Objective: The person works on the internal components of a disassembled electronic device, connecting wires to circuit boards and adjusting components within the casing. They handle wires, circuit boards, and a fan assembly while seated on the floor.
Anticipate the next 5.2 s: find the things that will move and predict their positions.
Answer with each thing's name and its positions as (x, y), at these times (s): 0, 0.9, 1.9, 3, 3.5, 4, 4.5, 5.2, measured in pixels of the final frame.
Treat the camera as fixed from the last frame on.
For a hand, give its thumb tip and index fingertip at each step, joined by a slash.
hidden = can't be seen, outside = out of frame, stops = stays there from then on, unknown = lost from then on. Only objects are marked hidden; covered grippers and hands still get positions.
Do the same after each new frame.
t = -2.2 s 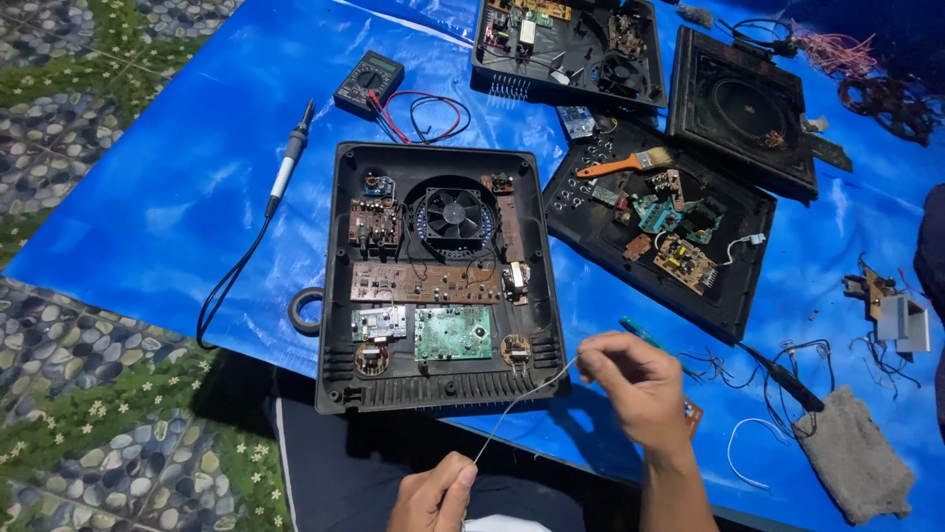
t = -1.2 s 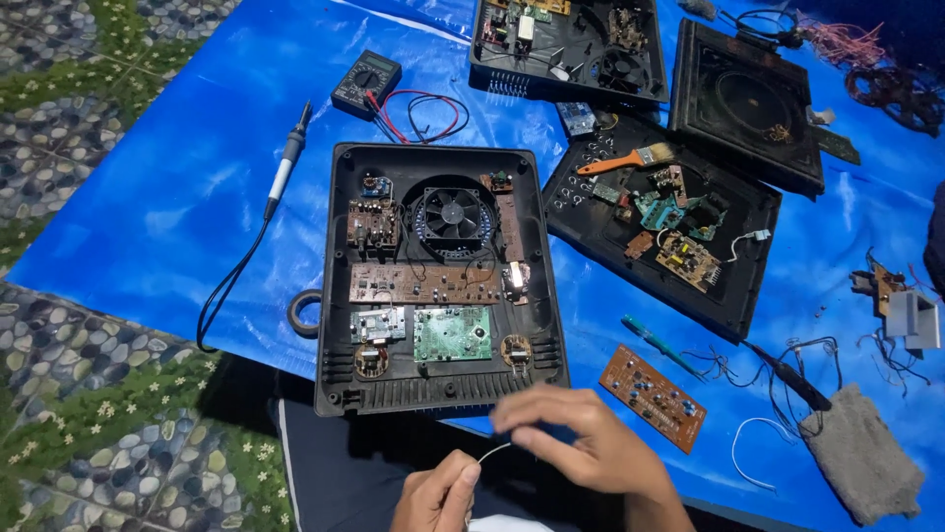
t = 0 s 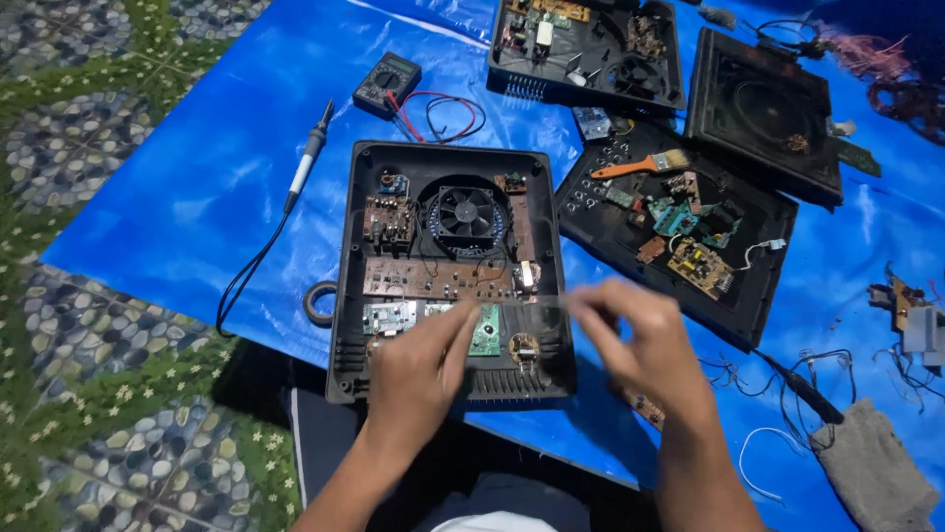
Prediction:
thin gray wire: (524, 301) (492, 146) (482, 137) (486, 129) (483, 135) stops
left hand: (472, 322)/(473, 299) (464, 169)/(471, 194) (468, 146)/(473, 168) (474, 149)/(470, 165) (469, 153)/(469, 170) (478, 164)/(477, 174) (485, 171)/(480, 179) (482, 169)/(483, 183)
right hand: (573, 315)/(564, 304) (520, 150)/(514, 138) (509, 146)/(499, 138) (507, 153)/(499, 143) (504, 156)/(500, 145) (507, 158)/(501, 150) (503, 158)/(501, 152) (502, 169)/(500, 161)

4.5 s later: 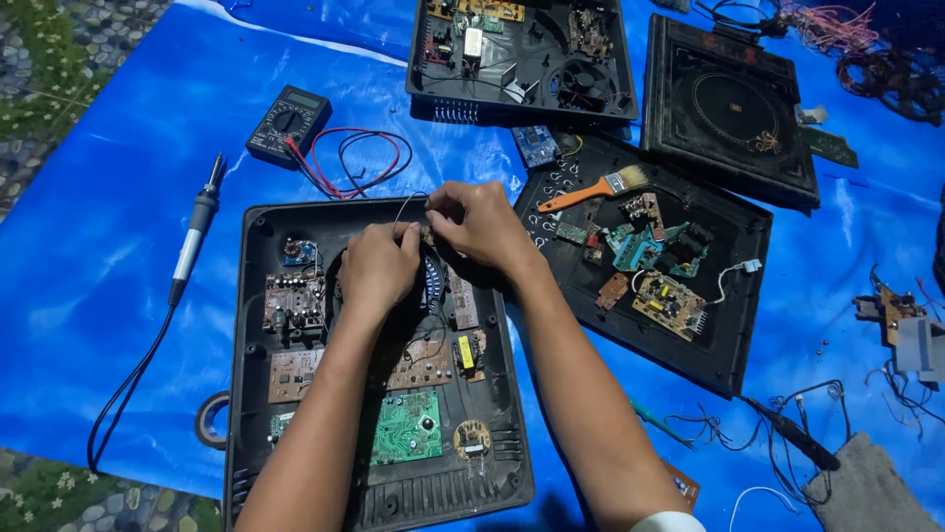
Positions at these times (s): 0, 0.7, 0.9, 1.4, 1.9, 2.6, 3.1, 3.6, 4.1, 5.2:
left hand: (413, 233)/(413, 237) (410, 231)/(417, 242) (410, 231)/(415, 244) (410, 233)/(411, 240) (409, 232)/(414, 242) (408, 233)/(416, 241) (406, 235)/(415, 245) (407, 236)/(411, 241) (409, 236)/(412, 248) (432, 225)/(401, 224)
right hand: (433, 215)/(430, 207) (435, 227)/(431, 217) (437, 230)/(433, 220) (433, 232)/(431, 221) stops

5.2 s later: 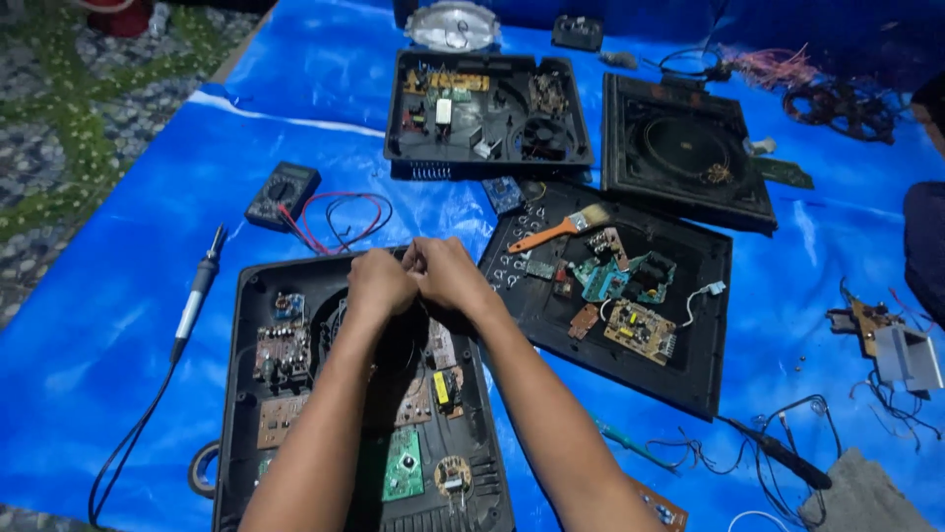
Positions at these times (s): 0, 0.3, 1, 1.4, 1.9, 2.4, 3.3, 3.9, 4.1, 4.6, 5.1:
thin gray wire: (405, 250) (406, 249) (408, 249) (402, 251) (389, 248) (401, 257) (386, 256) (379, 231) stops
left hand: (417, 277)/(390, 278) (419, 277)/(386, 276) (409, 273)/(381, 274) (408, 265)/(385, 277) (385, 260)/(375, 273) (383, 282)/(376, 283) (374, 273)/(370, 272) (372, 271)/(372, 275) (380, 252)/(365, 269) (389, 253)/(370, 264) (383, 269)/(369, 277)
right hand: (411, 282)/(413, 271) (413, 279)/(411, 271) (414, 280)/(414, 275) (413, 281)/(413, 275) (406, 271)/(398, 251) (404, 274)/(399, 247) (403, 274)/(404, 270) stops

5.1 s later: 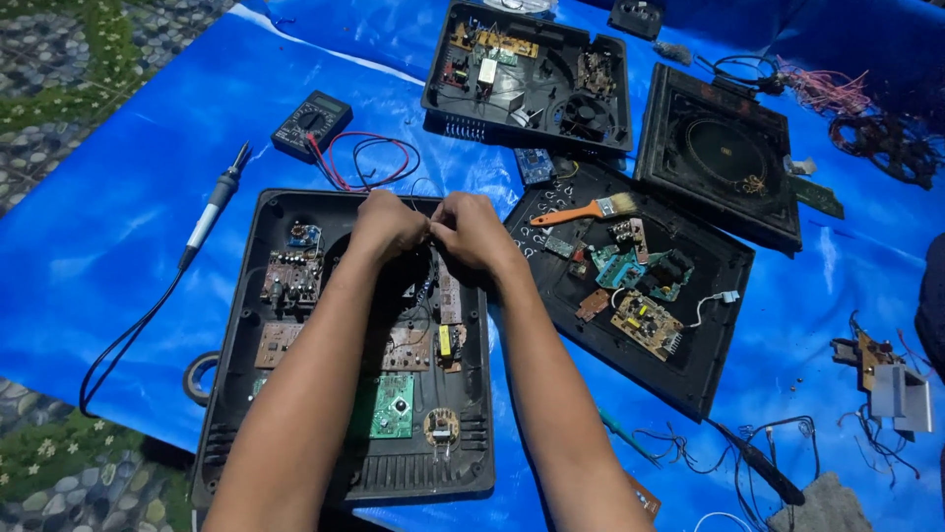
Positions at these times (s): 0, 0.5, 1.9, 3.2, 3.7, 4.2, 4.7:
thin gray wire: (422, 180) (420, 181) (421, 188) (389, 191) (391, 177) stops
left hand: (417, 224)/(401, 230) (418, 227)/(403, 232) (435, 233)/(431, 235) (318, 381)/(319, 365) (244, 473)/(261, 482) (197, 499)/(238, 483) (188, 512)/outside

